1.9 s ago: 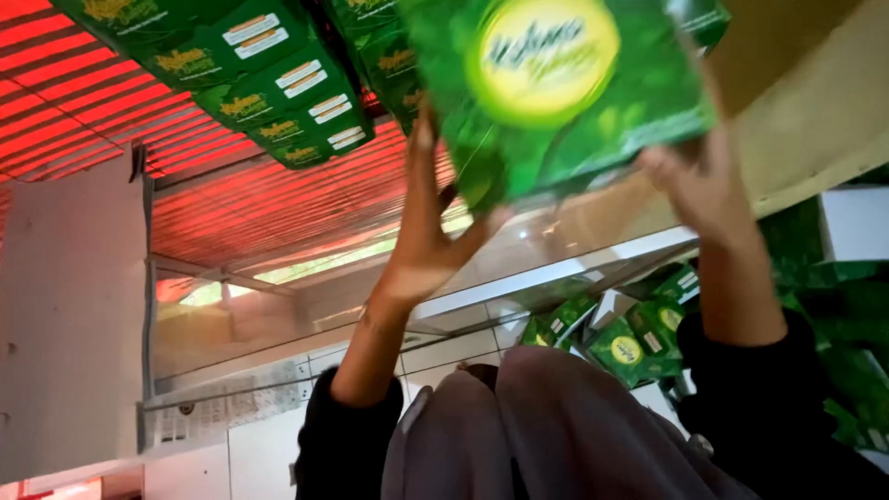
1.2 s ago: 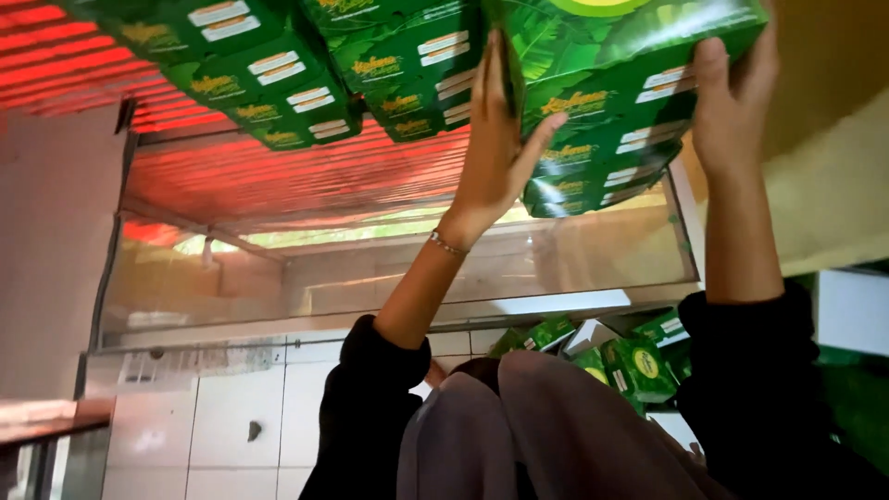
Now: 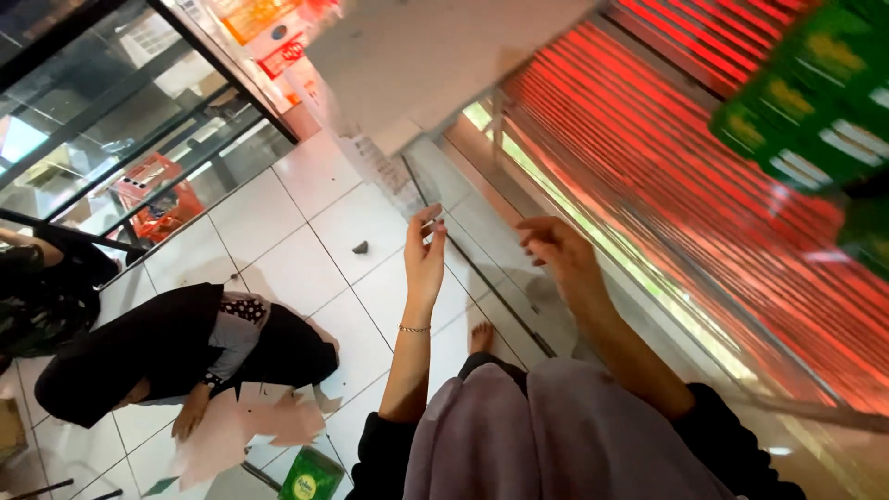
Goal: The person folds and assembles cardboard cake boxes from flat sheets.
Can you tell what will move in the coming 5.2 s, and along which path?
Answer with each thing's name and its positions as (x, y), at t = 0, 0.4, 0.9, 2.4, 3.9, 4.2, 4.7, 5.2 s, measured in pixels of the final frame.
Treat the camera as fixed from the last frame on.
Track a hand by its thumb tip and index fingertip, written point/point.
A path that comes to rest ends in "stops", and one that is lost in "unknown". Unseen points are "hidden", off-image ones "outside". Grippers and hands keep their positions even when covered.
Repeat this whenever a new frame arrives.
cardboard cake box sheet, white inside and green outside: (438, 58) (438, 58) (438, 58) (431, 68) (467, 46) (466, 32) outside (470, 36)
left hand: (442, 228)/(436, 210) (411, 222)/(396, 199) (422, 225)/(403, 199) (437, 222)/(415, 193) (468, 178)/(447, 148) (467, 178)/(449, 137) (462, 175)/(449, 151) (463, 140)/(459, 115)
right hand: (534, 240)/(522, 224) (449, 208)/(436, 188) (438, 203)/(428, 181) (440, 187)/(432, 155) (478, 94)/(458, 82) (470, 62)/(445, 47) (475, 2)/(450, 0) (484, 137)/(484, 118)

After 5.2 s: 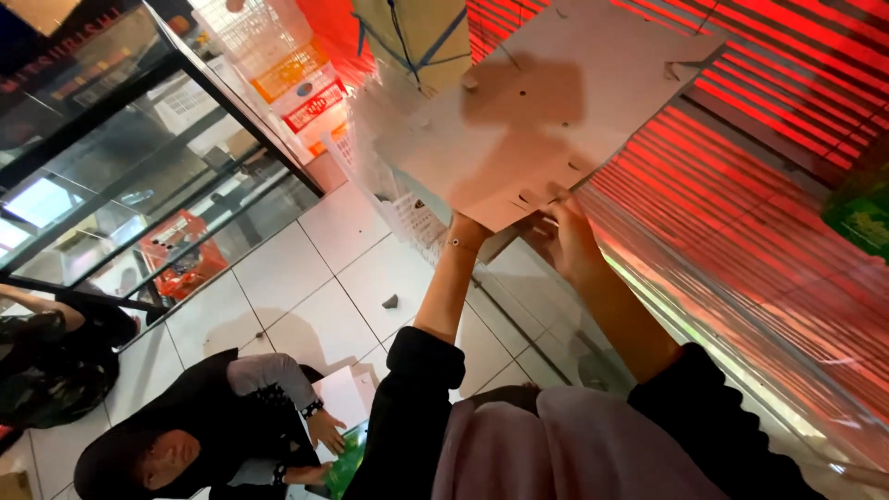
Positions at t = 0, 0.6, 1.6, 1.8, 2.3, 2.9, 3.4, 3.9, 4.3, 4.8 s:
cardboard cake box sheet, white inside and green outside: (549, 111) (543, 116) (624, 62) (642, 44) (595, 27) (608, 11) outside (564, 75) (581, 236) (571, 231)
left hand: (516, 199)/(515, 172) (535, 188)/(517, 159) (526, 190)/(502, 160) (534, 184)/(503, 155) (585, 176)/(589, 142) (632, 149)/(643, 99) (632, 163)/(633, 126) (631, 146)/(634, 101) (563, 142)/(566, 116) (496, 165)/(505, 147)
right hand: (543, 206)/(544, 185) (546, 174)/(551, 135) (701, 59)/(681, 43) (698, 62)/(693, 52) (733, 20)/(714, 12) (777, 23)/(756, 13) outside (751, 64)/(738, 27) (692, 280)/(686, 236) (693, 140)/(706, 129)

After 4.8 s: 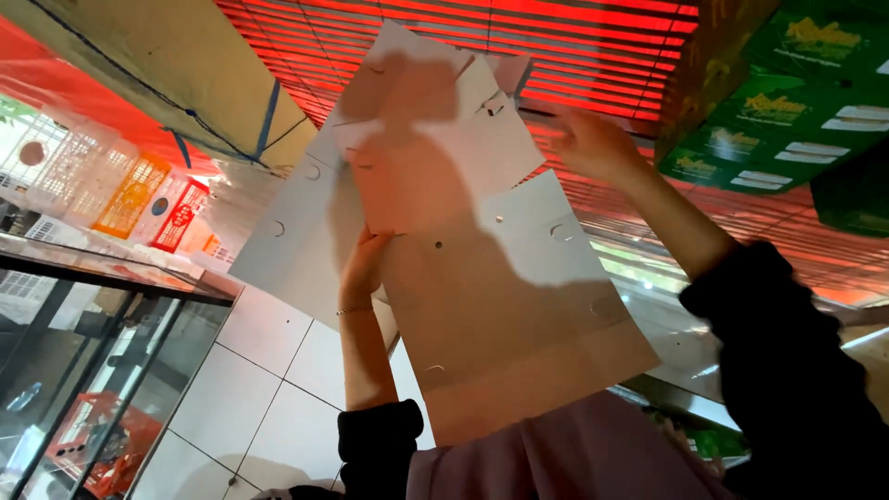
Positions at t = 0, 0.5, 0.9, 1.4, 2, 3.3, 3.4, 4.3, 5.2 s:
cardboard cake box sheet, white inside and green outside: (486, 257) (490, 249) (490, 244) (580, 234) (587, 222) (594, 216) (596, 213) (589, 211) (574, 204)
left hand: (389, 228)/(391, 206) (395, 232)/(397, 211) (391, 234)/(393, 217) (492, 271)/(484, 231) (489, 284)/(483, 265) (544, 317)/(528, 288) (549, 317)/(529, 288) (553, 319)/(536, 289) (535, 318)/(528, 289)
right hand: (548, 141)/(554, 126) (493, 104)/(496, 78) (503, 94)/(503, 83) (607, 115)/(634, 68) (529, 409)/(529, 339) (564, 340)/(564, 299) (567, 339)/(569, 298) (573, 331)/(564, 302) (554, 310)/(548, 295)

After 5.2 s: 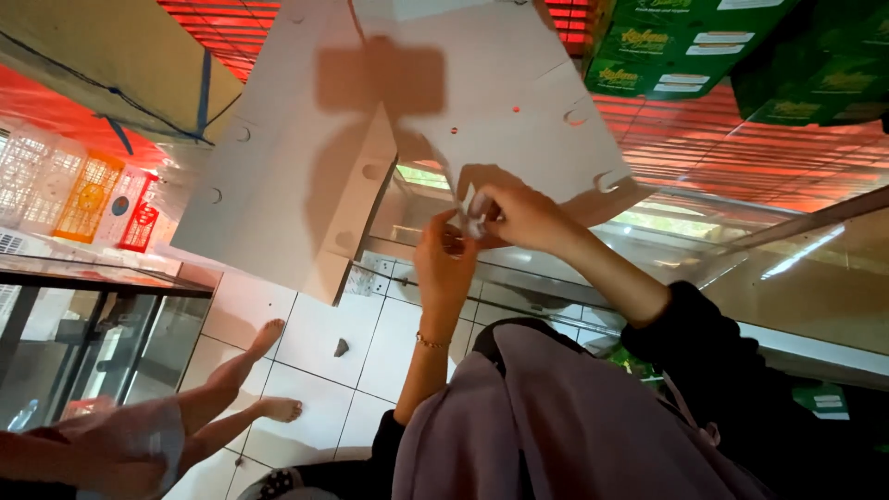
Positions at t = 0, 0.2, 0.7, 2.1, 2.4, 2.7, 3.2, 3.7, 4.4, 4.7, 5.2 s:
cardboard cake box sheet, white inside and green outside: (489, 118) (458, 122) (455, 128) (455, 119) (463, 122) (464, 129) (474, 126) (482, 127) (478, 129) stops
left hand: (469, 239)/(457, 212) (411, 232)/(397, 203) (535, 263)/(531, 254) (493, 250)/(489, 220) (500, 260)/(501, 236) (505, 264)/(504, 238) (505, 254)/(505, 238) (444, 188)/(433, 184) (434, 200)/(440, 195) (419, 201)/(428, 193) (421, 184)/(426, 177)
right hand: (486, 228)/(480, 216) (545, 188)/(545, 176) (553, 225)/(556, 233) (507, 225)/(511, 232) (507, 226)/(517, 225) (515, 233)/(525, 231) (534, 235)/(550, 226) (524, 186)/(543, 159) (388, 163)/(415, 145) (451, 138)/(442, 119) (455, 185)/(440, 157)

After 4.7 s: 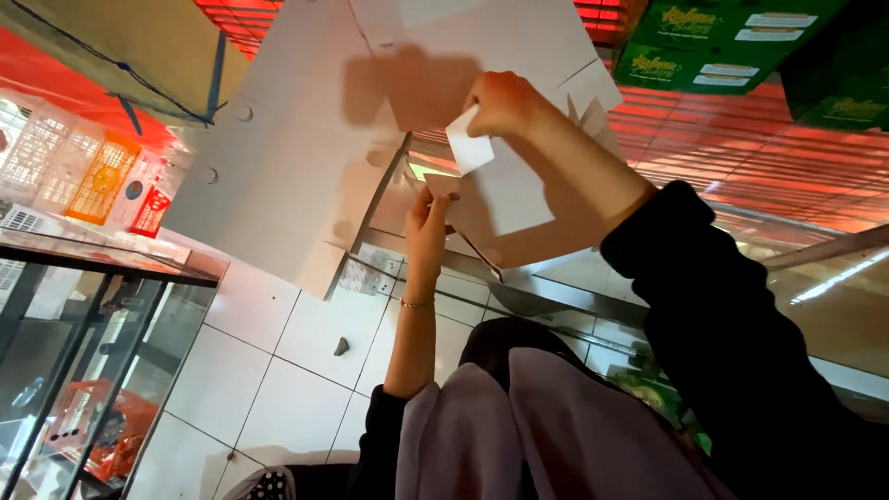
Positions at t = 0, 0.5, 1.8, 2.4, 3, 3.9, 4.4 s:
cardboard cake box sheet, white inside and green outside: (500, 125) (502, 121) (536, 139) (525, 142) (520, 168) (541, 174) (520, 153)
left hand: (442, 195)/(451, 187) (445, 178)/(450, 171) (451, 190)/(449, 177) (443, 197)/(452, 186) (424, 201)/(431, 184) (437, 190)/(439, 186) (446, 185)/(430, 175)
right hand: (478, 133)/(469, 114) (480, 180)/(466, 152) (477, 185)/(472, 174) (468, 190)/(464, 185) (495, 159)/(498, 154) (457, 175)/(450, 165) (454, 176)/(448, 163)

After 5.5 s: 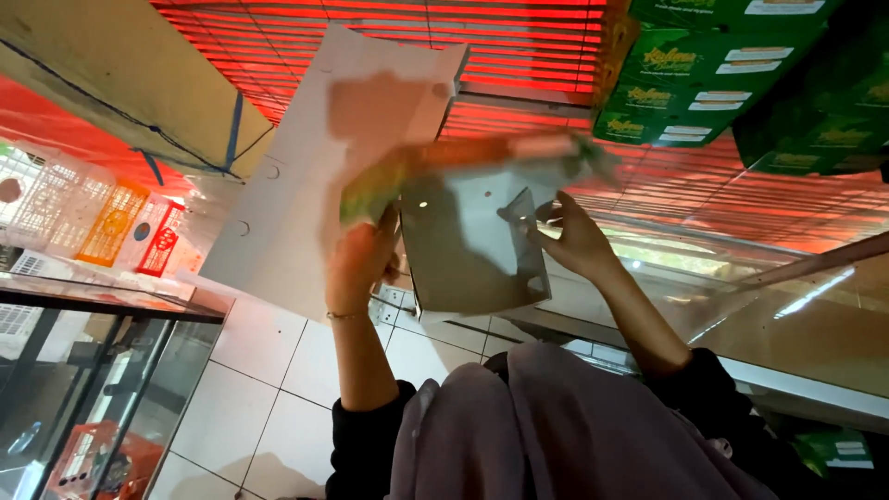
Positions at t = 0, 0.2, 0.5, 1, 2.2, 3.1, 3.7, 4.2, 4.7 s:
cardboard cake box sheet, white inside and green outside: (472, 208) (469, 176) (452, 172) (452, 174) (460, 188) (462, 189) (466, 184) (503, 185) (499, 180)
left hand: (393, 207)/(385, 236) (385, 190)/(408, 225) (476, 193)/(470, 190) (507, 186)/(490, 186) (503, 231)/(511, 214) (504, 231)/(516, 222) (510, 228)/(517, 224) (395, 166)/(368, 152) (397, 144)/(396, 125)
right hand: (529, 233)/(549, 201) (538, 234)/(550, 192) (540, 234)/(537, 204) (536, 254)/(527, 217) (534, 226)/(536, 232) (514, 233)/(532, 237) (517, 229)/(532, 228) (569, 214)/(578, 210) (567, 204)/(582, 203)

